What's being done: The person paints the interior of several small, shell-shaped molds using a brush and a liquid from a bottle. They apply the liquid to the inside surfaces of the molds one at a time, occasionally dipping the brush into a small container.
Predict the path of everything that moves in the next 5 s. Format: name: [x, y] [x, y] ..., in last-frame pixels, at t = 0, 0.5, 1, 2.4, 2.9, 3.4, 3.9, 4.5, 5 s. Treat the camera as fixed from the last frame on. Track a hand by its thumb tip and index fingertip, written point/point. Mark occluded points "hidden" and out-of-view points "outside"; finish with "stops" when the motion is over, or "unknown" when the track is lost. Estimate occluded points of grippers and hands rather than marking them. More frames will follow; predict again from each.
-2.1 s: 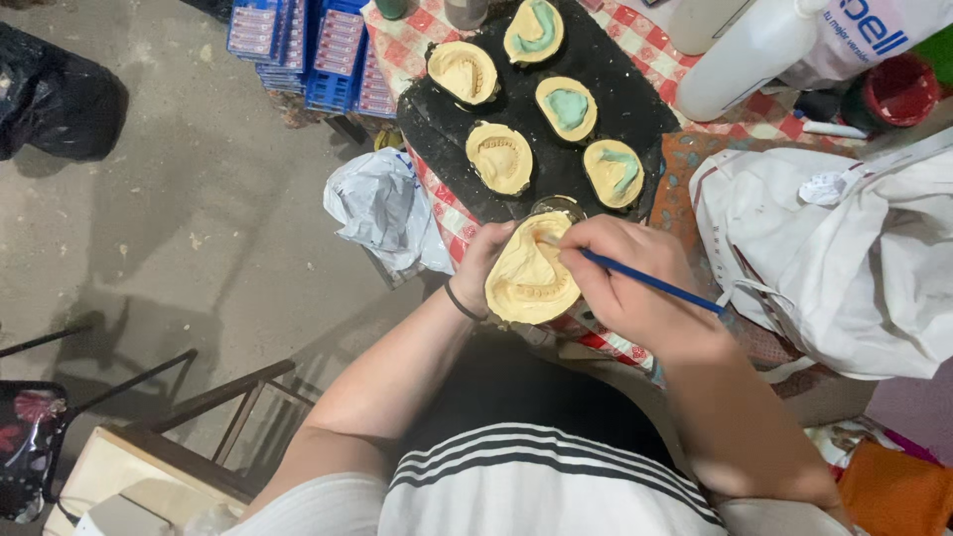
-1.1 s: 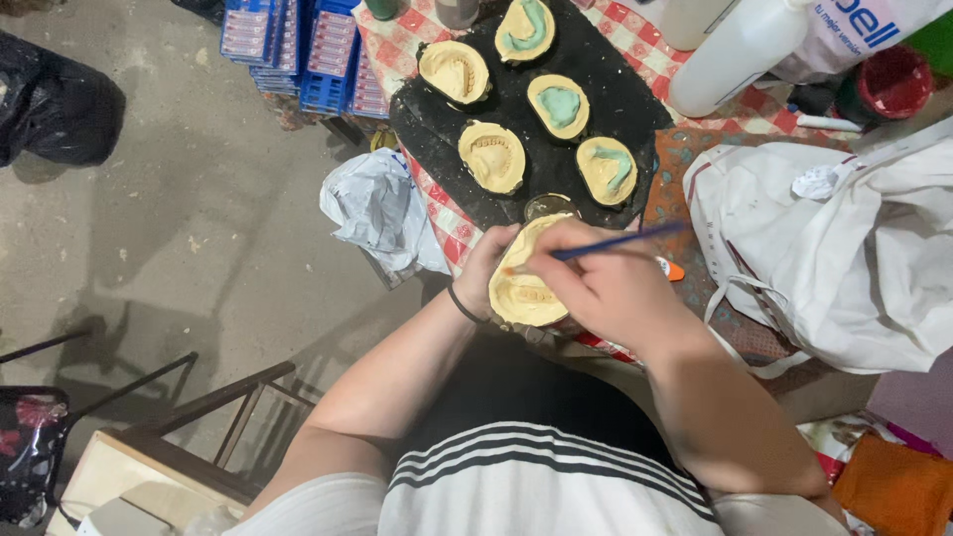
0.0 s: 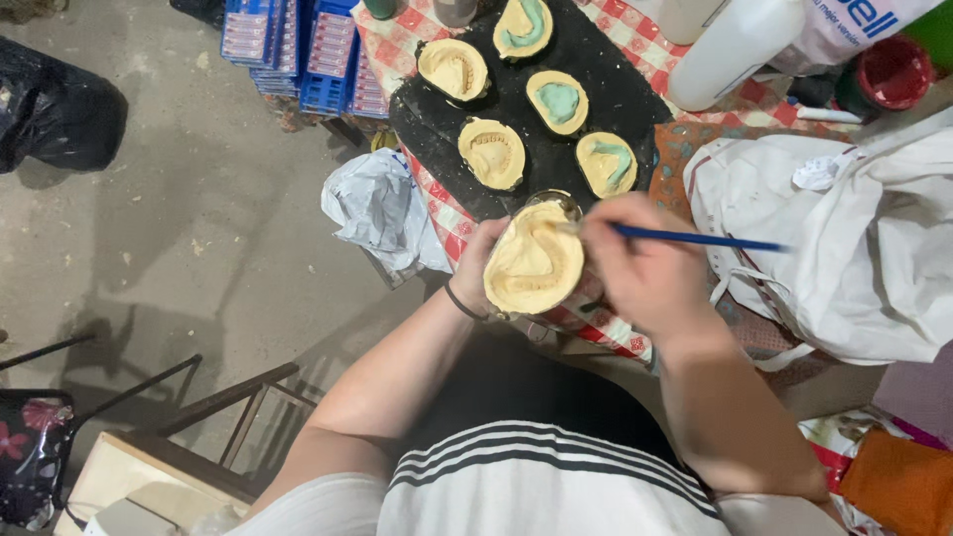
blue-handled paintbrush: [667, 237] [605, 288] [549, 238] [649, 186] [769, 65] [795, 57] [921, 55] [919, 90] [930, 112]
yellow plaster dental mold: [533, 261] [463, 242] [524, 219] [571, 211] stops
white plastic bottle with blue label: [736, 46] [736, 46] [736, 46] [736, 46] [744, 33] outside outside outside outside
small white bottle cap: hidden [549, 255] [549, 255] [549, 255] [536, 248] [559, 157] [602, 116] [596, 127] [595, 135]
left hand: [516, 218]/[553, 229] [430, 220]/[466, 210] [491, 217]/[505, 194] [551, 288]/[541, 249] [536, 264]/[535, 238] [561, 179]/[562, 140] [589, 146]/[622, 91] [586, 162]/[615, 95] [587, 170]/[614, 106]
right hand: [587, 216]/[584, 219] [580, 264]/[585, 261] [505, 256]/[550, 222] [631, 162]/[662, 155] [705, 44]/[818, 20] [687, 52]/outside [803, 68]/[831, 31] [817, 99]/[790, 68] [820, 105]/[789, 85]

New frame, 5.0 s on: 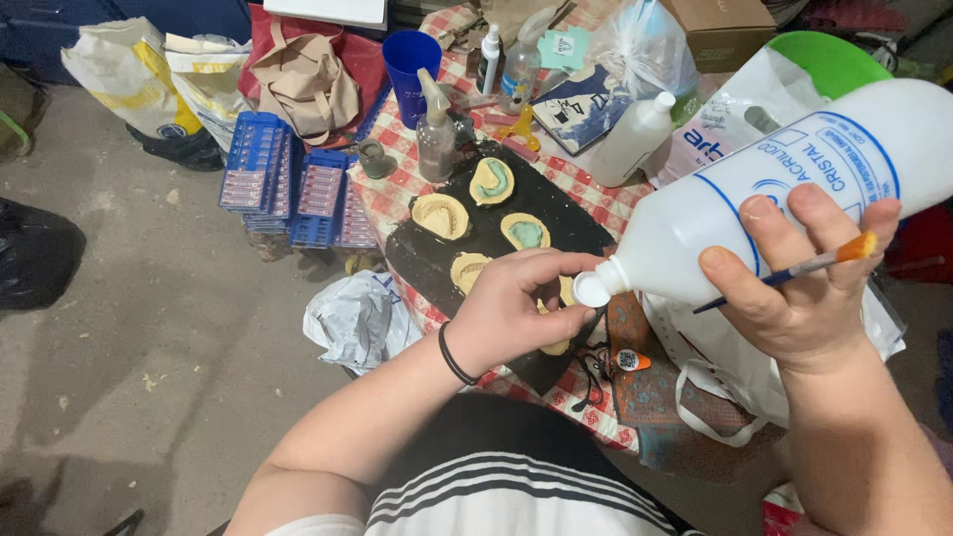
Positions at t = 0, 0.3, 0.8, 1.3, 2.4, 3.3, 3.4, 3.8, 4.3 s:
blue-handled paintbrush: [792, 272] [794, 284] [799, 297] [805, 301] [810, 310] [790, 280] [778, 280] [791, 251] [694, 218]
white plastic bottle with blue label: [783, 191] [784, 199] [786, 206] [790, 208] [791, 210] [748, 238] [727, 252] [731, 228] [674, 199]
small white bottle cap: [591, 289] [591, 296] [594, 305] [599, 305] [599, 310] [600, 310] [602, 308] [594, 303] [513, 351]
left hand: [588, 312]/[602, 270] [586, 318]/[602, 277] [591, 325]/[605, 286] [591, 326]/[611, 285] [593, 329]/[612, 289] [592, 329]/[611, 290] [592, 330]/[614, 289] [589, 327]/[601, 288] [515, 369]/[514, 345]
right hand: [729, 263]/[709, 256] [718, 266]/[709, 264] [729, 275]/[714, 277] [711, 281]/[715, 276] [734, 284]/[717, 287] [717, 286]/[735, 261] [685, 299]/[733, 256] [693, 271]/[793, 201] [654, 209]/[719, 190]

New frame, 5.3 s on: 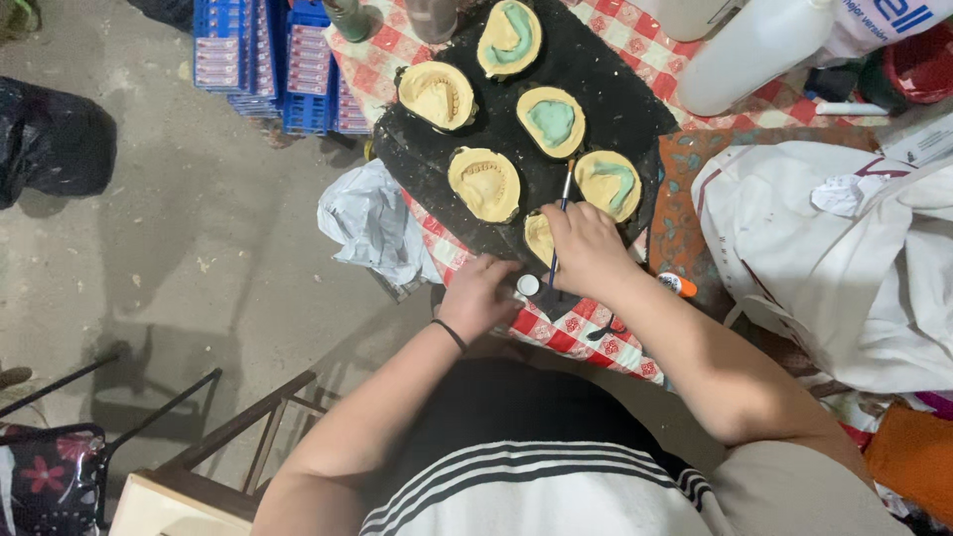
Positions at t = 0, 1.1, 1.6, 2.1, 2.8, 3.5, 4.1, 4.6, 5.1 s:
blue-handled paintbrush: [561, 223] [612, 306] [572, 315] [579, 317] [615, 426] [638, 373] [659, 382] [637, 445] [631, 433]
yellow plaster dental mold: [549, 238] [434, 333] [437, 325] [452, 330] [490, 365] [503, 368] [502, 369] [501, 360] [499, 360]
left hand: [517, 306]/[519, 267] [380, 313]/[436, 286] [382, 307]/[441, 270] [394, 297]/[452, 266] [432, 322]/[503, 279] [450, 323]/[523, 281] [451, 322]/[517, 282] [448, 317]/[513, 283] [446, 312]/[516, 284]
right hand: [547, 276]/[546, 208] [587, 291]/[567, 278] [547, 303]/[542, 293] [551, 311]/[547, 298] [553, 401]/[528, 395] [572, 357]/[550, 359] [581, 360]/[570, 366] [562, 417]/[545, 402] [567, 403]/[548, 390]

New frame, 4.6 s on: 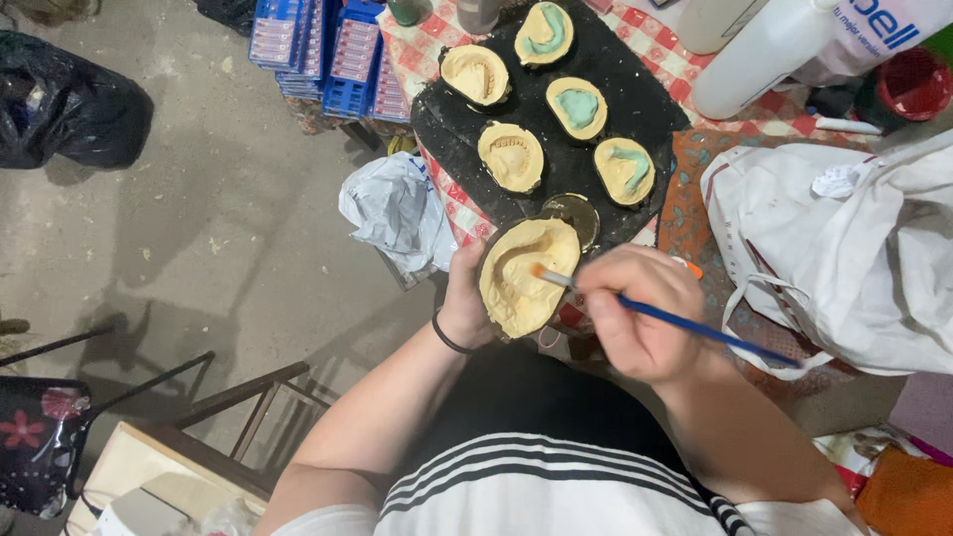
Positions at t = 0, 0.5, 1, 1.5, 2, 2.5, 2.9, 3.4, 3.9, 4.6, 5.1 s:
blue-handled paintbrush: [661, 316] [654, 314] [653, 250] [586, 266] [647, 261] [585, 258] [594, 241] [599, 225] [577, 268] [707, 233] [597, 265]
yellow plaster dental mold: [529, 275] [527, 275] [491, 254] [480, 246] [492, 249] [527, 271] [532, 270] [534, 268] [540, 266] [517, 241] [493, 235]
left hand: [479, 245]/[539, 226] [478, 240]/[542, 228] [442, 230]/[489, 215] [432, 222]/[480, 207] [441, 219]/[493, 208] [492, 221]/[543, 231] [499, 221]/[546, 231] [506, 215]/[550, 230] [511, 220]/[546, 235] [480, 200]/[532, 213] [446, 202]/[496, 199]
right hand: [594, 289]/[576, 286] [596, 285]/[578, 281] [614, 241]/[604, 240] [562, 261]/[561, 257] [614, 250]/[605, 247] [524, 242]/[526, 257] [530, 227]/[536, 243] [547, 219]/[553, 236] [529, 249]/[538, 262] [648, 218]/[637, 222] [572, 260]/[569, 254]

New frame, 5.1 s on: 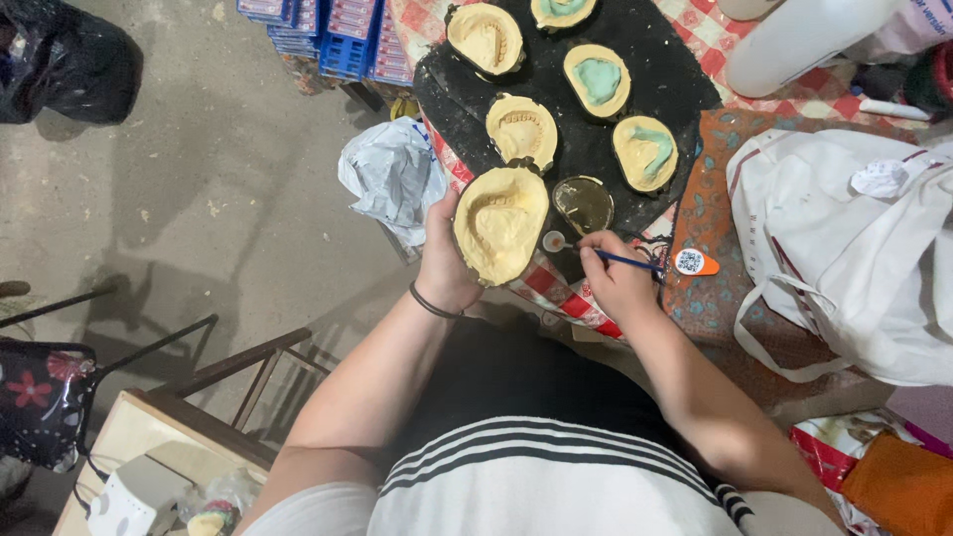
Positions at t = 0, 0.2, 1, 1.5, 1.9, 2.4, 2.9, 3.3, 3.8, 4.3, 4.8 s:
blue-handled paintbrush: [609, 256] [608, 254] [672, 299] [551, 277] [537, 257] [530, 222] [566, 274] [571, 285] [613, 292] [601, 286] [642, 218]
yellow plaster dental mold: [500, 223] [503, 227] [523, 230] [533, 237] [532, 238] [541, 241] [545, 237] [549, 236] [556, 240] [560, 245] [555, 255]
left hand: [450, 188]/[504, 183] [452, 191]/[510, 188] [473, 185]/[534, 190] [490, 193]/[535, 197] [490, 196]/[535, 203] [500, 201]/[540, 208] [505, 193]/[545, 204] [511, 192]/[548, 201] [518, 195]/[557, 204] [529, 193]/[563, 211] [534, 203]/[565, 217]
right hand: [583, 250]/[580, 243] [583, 248]/[580, 243] [600, 279]/[582, 266] [506, 267]/[515, 267] [498, 247]/[498, 258] [497, 225]/[505, 229] [528, 265]/[537, 273] [533, 273]/[543, 284] [560, 278]/[565, 296] [558, 264]/[556, 275] [580, 220]/[580, 234]

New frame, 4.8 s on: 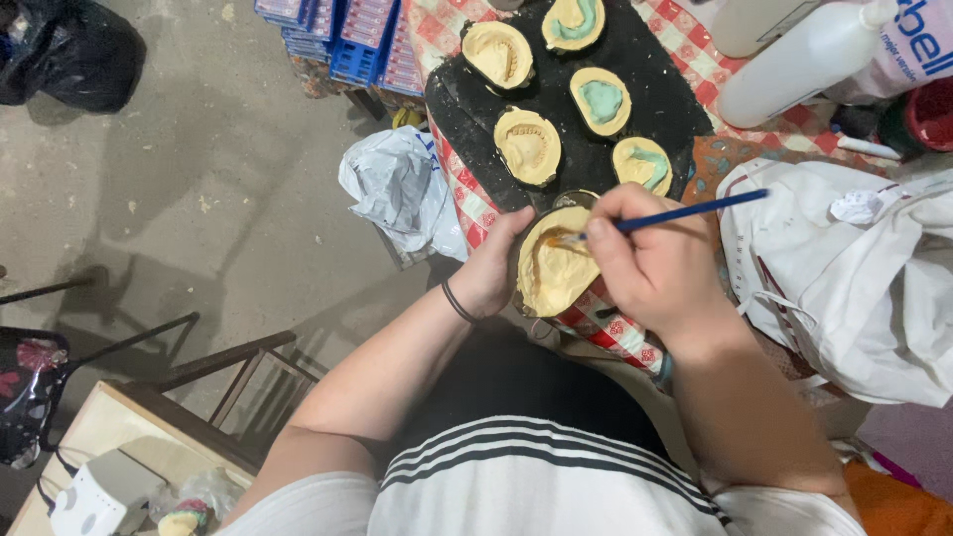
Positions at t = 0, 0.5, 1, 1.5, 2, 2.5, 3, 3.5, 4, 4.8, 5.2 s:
blue-handled paintbrush: [652, 219] [671, 229] [689, 263] [681, 282] [690, 301] [672, 293] [728, 242] [741, 272] [663, 240] [610, 270] [730, 230]
yellow plaster dental mold: [558, 259] [555, 268] [548, 269] [545, 269] [546, 264] [549, 259] [553, 266] [549, 265] [493, 225] [504, 239] [527, 246]
left hand: [542, 207]/[569, 223] [537, 208]/[574, 232] [525, 212]/[563, 239] [518, 213]/[559, 240] [520, 211]/[558, 235] [520, 208]/[564, 230] [527, 214]/[567, 240] [522, 216]/[563, 234] [456, 189]/[507, 194] [464, 195]/[511, 196] [492, 201]/[532, 202]
right hand: [594, 218]/[592, 232] [606, 218]/[604, 240] [626, 243]/[618, 253] [618, 255]/[619, 269] [626, 263]/[621, 267] [617, 257]/[611, 256] [669, 216]/[655, 233] [681, 231]/[667, 248] [616, 239]/[615, 236] [583, 265]/[582, 257] [677, 217]/[666, 223]

